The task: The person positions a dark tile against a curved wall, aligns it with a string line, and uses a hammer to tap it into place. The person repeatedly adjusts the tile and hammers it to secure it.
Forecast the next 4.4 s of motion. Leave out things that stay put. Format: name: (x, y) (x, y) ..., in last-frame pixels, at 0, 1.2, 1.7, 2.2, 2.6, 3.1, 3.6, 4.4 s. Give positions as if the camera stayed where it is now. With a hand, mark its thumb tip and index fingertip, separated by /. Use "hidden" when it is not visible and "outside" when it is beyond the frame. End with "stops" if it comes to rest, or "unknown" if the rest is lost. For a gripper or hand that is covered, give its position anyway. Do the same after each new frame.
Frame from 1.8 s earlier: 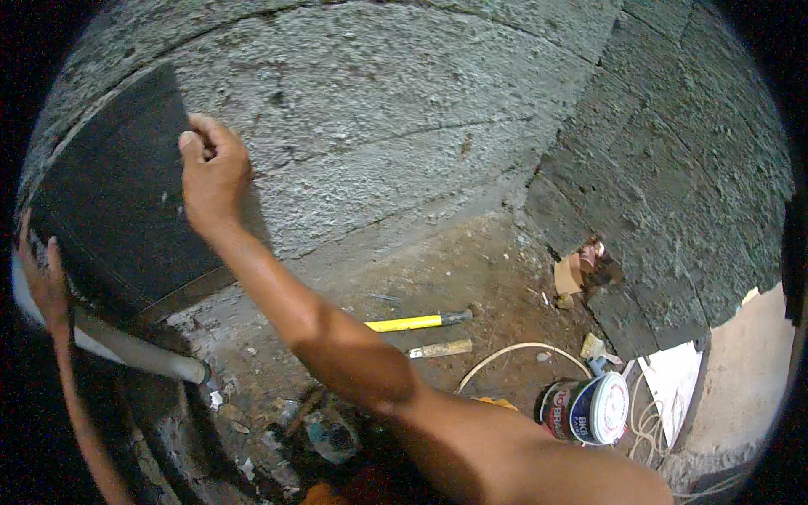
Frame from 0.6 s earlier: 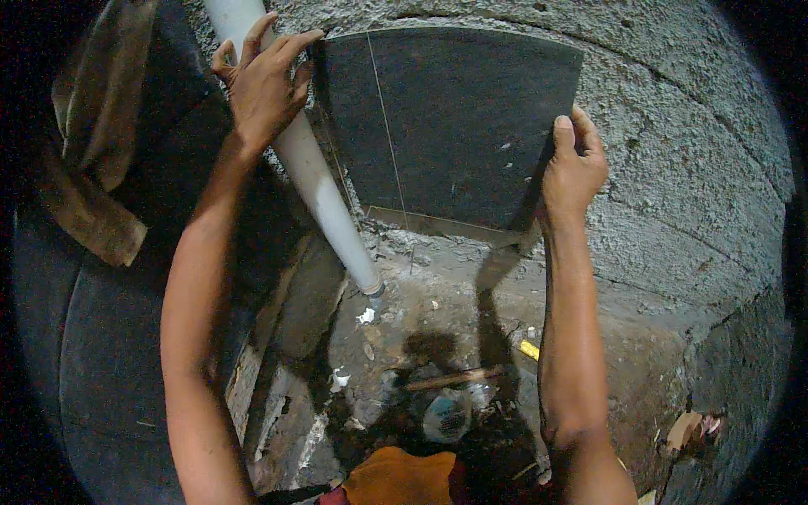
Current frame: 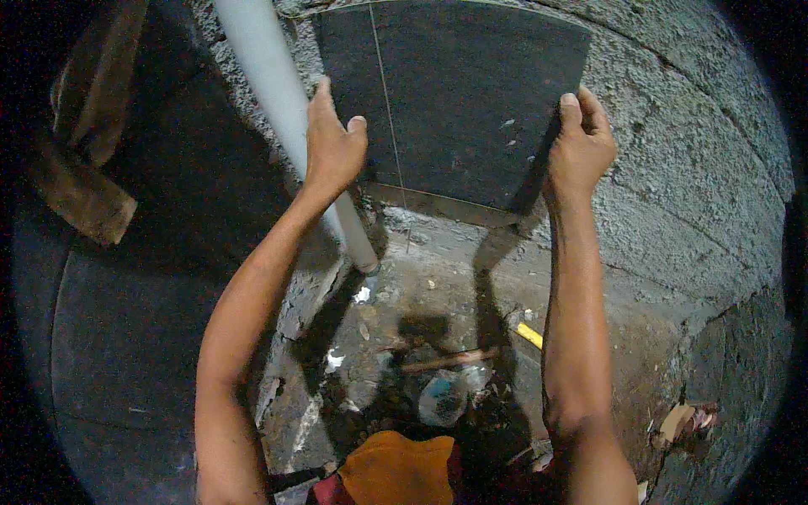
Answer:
dark square tile: (454, 104) (481, 108) (583, 124) (724, 203) (751, 241) (754, 255) (753, 257) (757, 266)
left hand: (352, 116)/(323, 80) (354, 128)/(335, 93) (444, 102)/(418, 71) (692, 183)/(679, 174) (745, 234)/(737, 221) (751, 250)/(745, 239) (751, 251)/(746, 243) (750, 244)/(746, 239)
right hand: (568, 98)/(574, 88) (599, 86)/(602, 88) (689, 137)/(680, 136) (776, 210)/(773, 200) unknown

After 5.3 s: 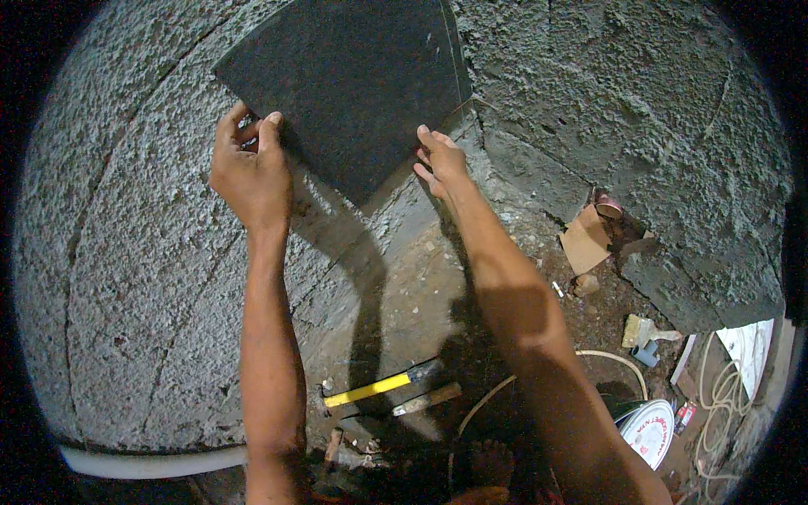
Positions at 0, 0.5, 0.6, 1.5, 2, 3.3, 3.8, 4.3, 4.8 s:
dark square tile: (353, 86) (354, 81) (355, 82) (353, 78) (352, 82) (350, 83) (359, 94) (360, 69) (361, 63)
left hand: (271, 116)/(239, 104) (266, 94)/(241, 74) (266, 93)/(240, 72) (265, 94)/(233, 70) (263, 91)/(232, 66) (262, 91)/(232, 70) (257, 90)/(235, 67) (267, 90)/(238, 72) (257, 91)/(233, 72)

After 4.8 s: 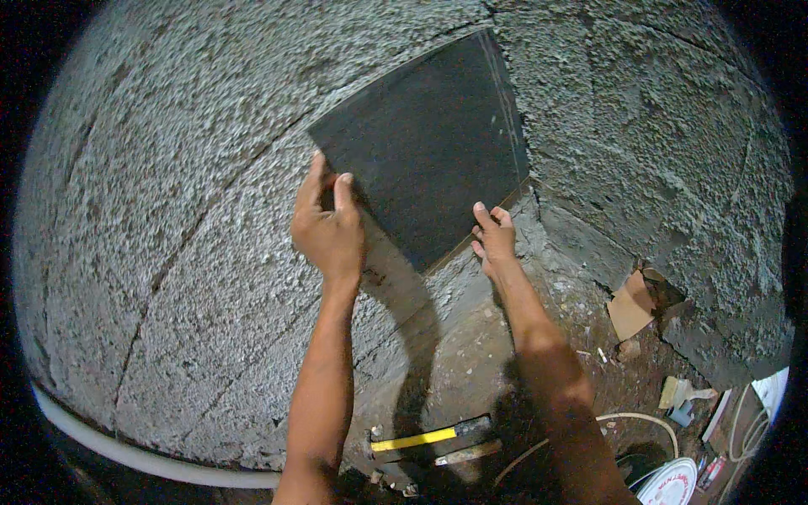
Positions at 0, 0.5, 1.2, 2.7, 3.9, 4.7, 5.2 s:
left hand: (342, 177)/(319, 156) (333, 181)/(310, 160) (327, 179)/(298, 160) (320, 193)/(292, 170) (336, 188)/(311, 165) (330, 188)/(302, 169) (331, 190)/(304, 169)
right hand: (477, 206)/(488, 210) (470, 210)/(485, 213) (471, 221)/(473, 214) (490, 298)/(490, 294) (499, 28)/(504, 26) (484, 32)/(496, 27) (516, 81)/(519, 77)

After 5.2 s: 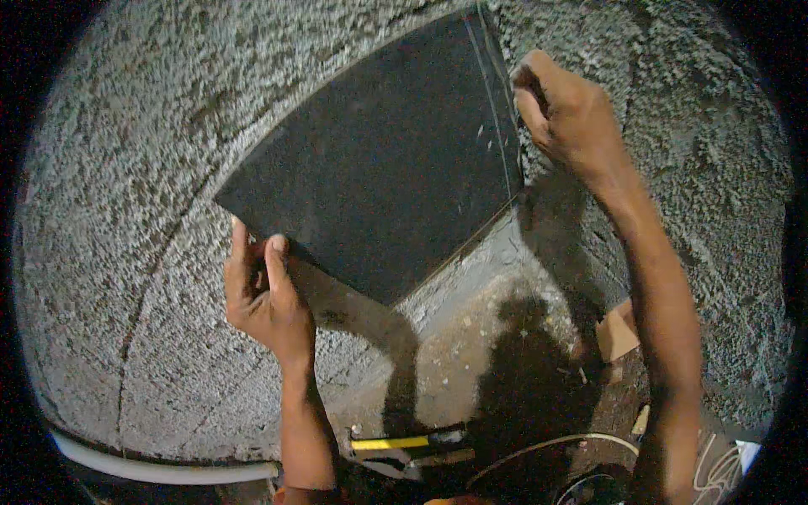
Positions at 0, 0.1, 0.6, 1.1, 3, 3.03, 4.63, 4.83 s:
dark square tile: (389, 162) (396, 154) (382, 160) (382, 154) (380, 168) (382, 168) (360, 205) (379, 183)
left hand: (272, 241)/(238, 218) (274, 236)/(243, 212) (277, 239)/(243, 214) (281, 242)/(246, 221) (291, 244)/(262, 222) (292, 244)/(262, 221) (263, 234)/(243, 210) (266, 223)/(253, 208)
right hand: (526, 77)/(532, 73) (532, 23)/(543, 23) outside outside (499, 3)/(505, 30) (500, 3)/(504, 32) (400, 435)/(400, 430) (402, 440)/(403, 441)

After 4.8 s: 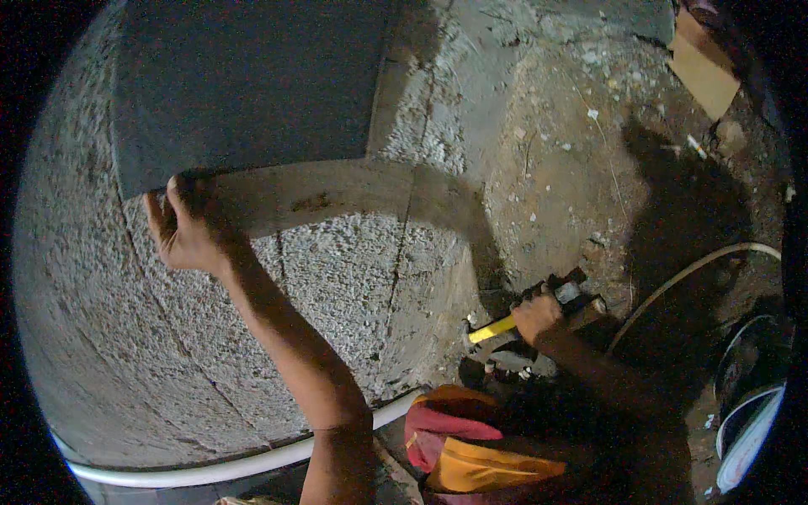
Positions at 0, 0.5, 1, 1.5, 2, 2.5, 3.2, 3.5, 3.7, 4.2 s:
dark square tile: (246, 76) (245, 64) (249, 58) (250, 49) (249, 16) (226, 32) (207, 53) (206, 53) (218, 57) (230, 51)
yellow-handled claw hammer: (510, 323) (501, 306) (520, 259) (519, 251) (514, 214) (532, 163) hidden hidden hidden hidden
left hand: (175, 184)/(166, 183) (176, 196)/(152, 198) (172, 197)/(149, 201) (165, 196)/(143, 202) (158, 176)/(133, 186) (182, 186)/(159, 195) (192, 189)/(170, 195) (193, 180)/(172, 189) (202, 177)/(182, 184) (205, 172)/(182, 178)
right hand: (520, 318)/(524, 318) (523, 315)/(531, 299) (546, 269)/(555, 257) (549, 260)/(559, 252) (566, 240)/(575, 222) (580, 217)/(593, 202) outside outside unknown

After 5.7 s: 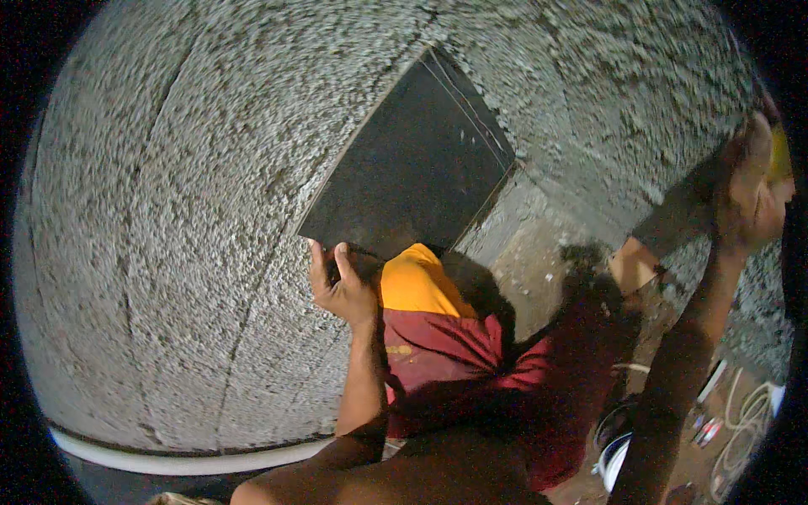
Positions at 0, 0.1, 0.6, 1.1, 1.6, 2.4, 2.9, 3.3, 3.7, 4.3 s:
yellow-handled claw hammer: hidden hidden (608, 205) (532, 276) (486, 227) (430, 172) (423, 158) (442, 162) (467, 158) (487, 121)
left hand: (337, 252)/(311, 243) (339, 250)/(314, 242) (344, 263)/(314, 245) (344, 272)/(325, 249) (377, 50)/(407, 34) (385, 31)/(408, 22) (398, 24)/(401, 18) (397, 18)/(399, 10) (382, 27)/(375, 19) (411, 23)/(404, 16)

